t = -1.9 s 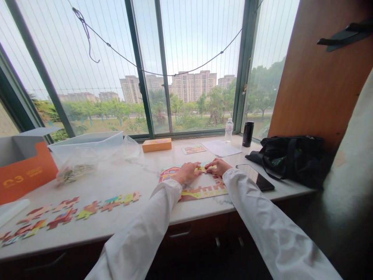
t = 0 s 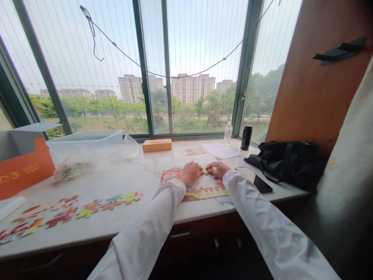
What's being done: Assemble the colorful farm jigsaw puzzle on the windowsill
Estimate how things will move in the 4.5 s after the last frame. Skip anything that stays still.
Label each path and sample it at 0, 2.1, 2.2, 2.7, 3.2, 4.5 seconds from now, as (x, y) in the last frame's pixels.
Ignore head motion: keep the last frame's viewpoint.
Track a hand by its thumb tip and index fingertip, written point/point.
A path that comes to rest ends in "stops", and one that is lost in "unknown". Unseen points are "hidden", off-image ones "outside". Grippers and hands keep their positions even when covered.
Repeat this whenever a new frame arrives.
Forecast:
red and peach jigsaw piece: (65, 202) (65, 202) (65, 202) (70, 204) (121, 181) (208, 175)
right hand: (206, 172)/(205, 170) (92, 205)/(92, 203) (82, 207)/(84, 203) (73, 210)/(78, 200) (128, 187)/(127, 180) (213, 175)/(211, 175)

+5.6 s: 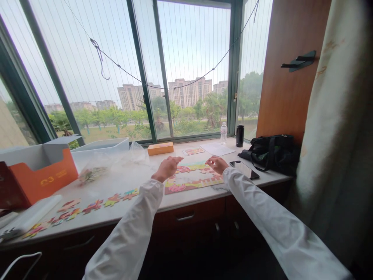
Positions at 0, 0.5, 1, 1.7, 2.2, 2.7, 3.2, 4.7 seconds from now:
peach and brown jigsaw piece: (69, 206) (69, 206) (69, 206) (72, 207) (123, 179) (196, 169) (200, 169) (208, 175)
left hand: (177, 163)/(182, 159) (81, 205)/(88, 195) unknown
right hand: (206, 162)/(205, 165) (131, 189)/(130, 190) (79, 212)/(83, 205) (77, 212)/(78, 207) (128, 182)/(128, 178) (201, 172)/(199, 169) (205, 169)/(203, 167) (212, 175)/(210, 174)

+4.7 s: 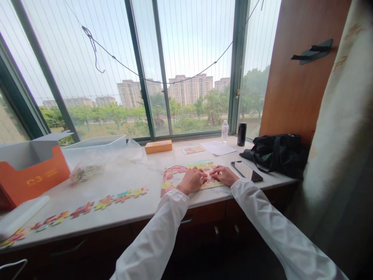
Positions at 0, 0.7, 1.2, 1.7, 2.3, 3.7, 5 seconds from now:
red and yellow jigsaw piece: (13, 237) (13, 237) (13, 237) (13, 237) (13, 237) (13, 237) (21, 237)
left hand: (207, 179)/(207, 179) (207, 177)/(208, 176) (209, 179)/(207, 177) (203, 181)/(205, 178) (32, 247)/(48, 226) (2, 273)/(23, 244) (8, 254)/(28, 226)
right hand: (212, 176)/(210, 175) (211, 177)/(210, 175) (211, 178)/(209, 177) (208, 174)/(208, 172) (111, 211)/(110, 212) (42, 239)/(45, 231) (27, 240)/(33, 228)

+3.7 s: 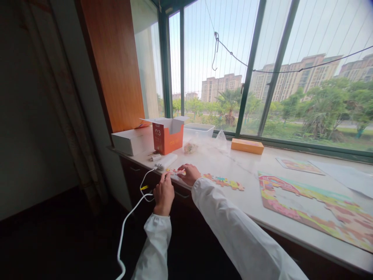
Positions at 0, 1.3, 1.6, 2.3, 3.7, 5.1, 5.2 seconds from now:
red and yellow jigsaw piece: (165, 171) (171, 168) (183, 162) (302, 181) (317, 195) hidden hidden
left hand: (167, 182)/(171, 172) (167, 173)/(172, 163) (176, 167)/(182, 159) (291, 186)/(295, 179) (317, 199)/(320, 199) (238, 169)/(243, 164) (215, 170)/(217, 164)
right hand: (178, 175)/(178, 171) (172, 171)/(174, 166) (183, 164)/(184, 159) (300, 188)/(303, 184) (328, 201)/(321, 196) (286, 191)/(280, 186) (261, 190)/(257, 186)

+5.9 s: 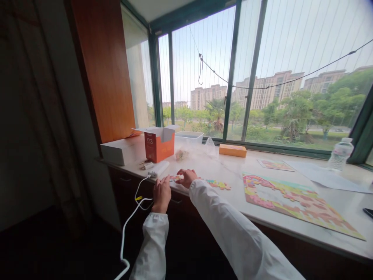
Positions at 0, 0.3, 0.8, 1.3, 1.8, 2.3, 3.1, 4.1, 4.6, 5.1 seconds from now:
red and green patterned jigsaw piece: (173, 179) (173, 179) (176, 179) (235, 176) (297, 193) (291, 193) (285, 187) (274, 190) stops
left hand: (166, 183)/(170, 177) (167, 182)/(170, 176) (173, 182)/(174, 174) (231, 181)/(234, 175) (291, 194)/(296, 193) (288, 196)/(295, 197) (279, 189)/(281, 182) (275, 194)/(276, 189) (273, 194)/(278, 186) (271, 192)/(276, 185)
right hand: (176, 183)/(177, 176) (175, 183)/(175, 176) (178, 182)/(179, 178) (238, 181)/(237, 176) (304, 192)/(302, 191) (300, 198)/(297, 196) (296, 193)/(293, 191) (281, 196)/(279, 192) stops

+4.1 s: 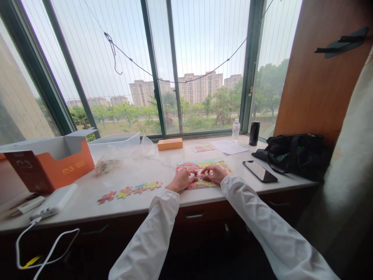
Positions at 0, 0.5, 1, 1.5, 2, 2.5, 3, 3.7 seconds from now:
right hand: (203, 178)/(202, 175) (203, 180)/(202, 174) (203, 179)/(201, 173) (202, 173)/(200, 170) (202, 172)/(200, 170) (203, 172)/(202, 172) (201, 171)/(199, 171) (125, 199)/(126, 195)

